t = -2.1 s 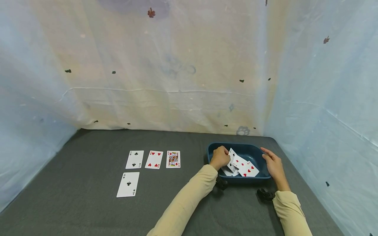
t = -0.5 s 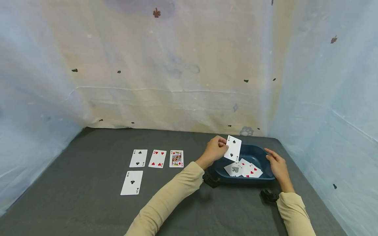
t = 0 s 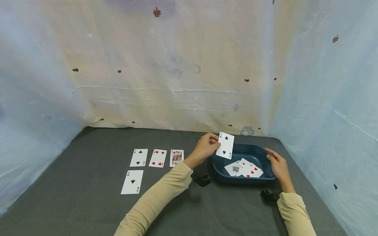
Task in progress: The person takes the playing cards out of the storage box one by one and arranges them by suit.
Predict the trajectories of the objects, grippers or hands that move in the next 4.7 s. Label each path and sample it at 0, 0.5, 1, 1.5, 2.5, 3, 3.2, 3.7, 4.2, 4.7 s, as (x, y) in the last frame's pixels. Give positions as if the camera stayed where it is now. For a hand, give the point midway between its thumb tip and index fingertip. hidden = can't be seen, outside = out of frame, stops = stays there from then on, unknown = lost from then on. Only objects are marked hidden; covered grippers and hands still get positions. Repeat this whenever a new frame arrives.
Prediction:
two of spades card: (225, 146) (213, 144) (202, 149) (198, 155) (196, 161) stops
left hand: (218, 143) (205, 142) (194, 146) (191, 152) (188, 158) (188, 158) (189, 156) (196, 152) (205, 150) (215, 148)

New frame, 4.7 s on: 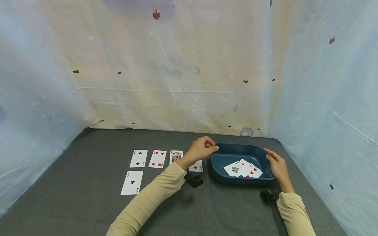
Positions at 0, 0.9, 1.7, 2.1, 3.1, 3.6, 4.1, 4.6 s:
left hand: (214, 148) (227, 151) (230, 152) (235, 157) (233, 167) (231, 169) (229, 169) (231, 172)

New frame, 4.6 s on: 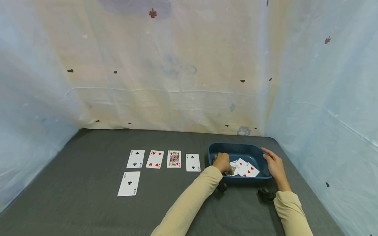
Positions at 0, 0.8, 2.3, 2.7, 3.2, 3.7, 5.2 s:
ace of spades card: (233, 169) hidden (232, 159) (232, 156) (229, 154) (224, 153) (194, 170)

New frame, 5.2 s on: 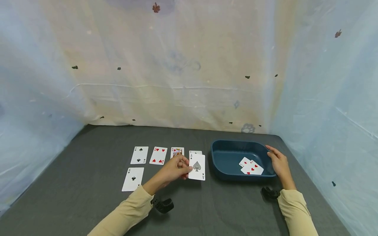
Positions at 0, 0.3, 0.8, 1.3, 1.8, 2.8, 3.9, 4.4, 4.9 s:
ace of spades card: (197, 167) (196, 174) (197, 185) (198, 187) (199, 187) (198, 183) stops
left hand: (189, 168) (188, 174) (189, 181) (189, 182) (189, 183) (194, 175) (221, 153) (234, 153) (239, 156)

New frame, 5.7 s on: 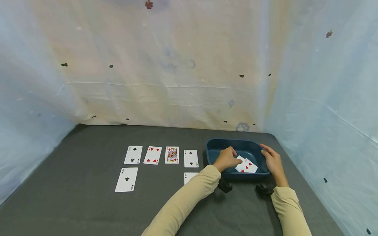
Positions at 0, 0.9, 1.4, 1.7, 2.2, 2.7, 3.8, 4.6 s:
three of hearts card: (247, 167) (247, 166) (241, 161) (241, 160) (242, 162) (242, 161) (242, 152) (235, 144)
left hand: (237, 160) (237, 164) (232, 160) (234, 164) (234, 165) (234, 159) (235, 151) (226, 148)

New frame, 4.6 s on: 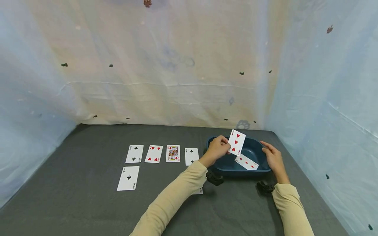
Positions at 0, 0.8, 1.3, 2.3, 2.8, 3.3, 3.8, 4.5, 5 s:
three of hearts card: (236, 142) (226, 142) (218, 142) (190, 144) (176, 149) (163, 156) (155, 166) (150, 176) (150, 177)
left hand: (227, 146) (218, 145) (209, 146) (181, 150) (166, 154) (152, 162) (145, 171) (140, 180) (139, 180)

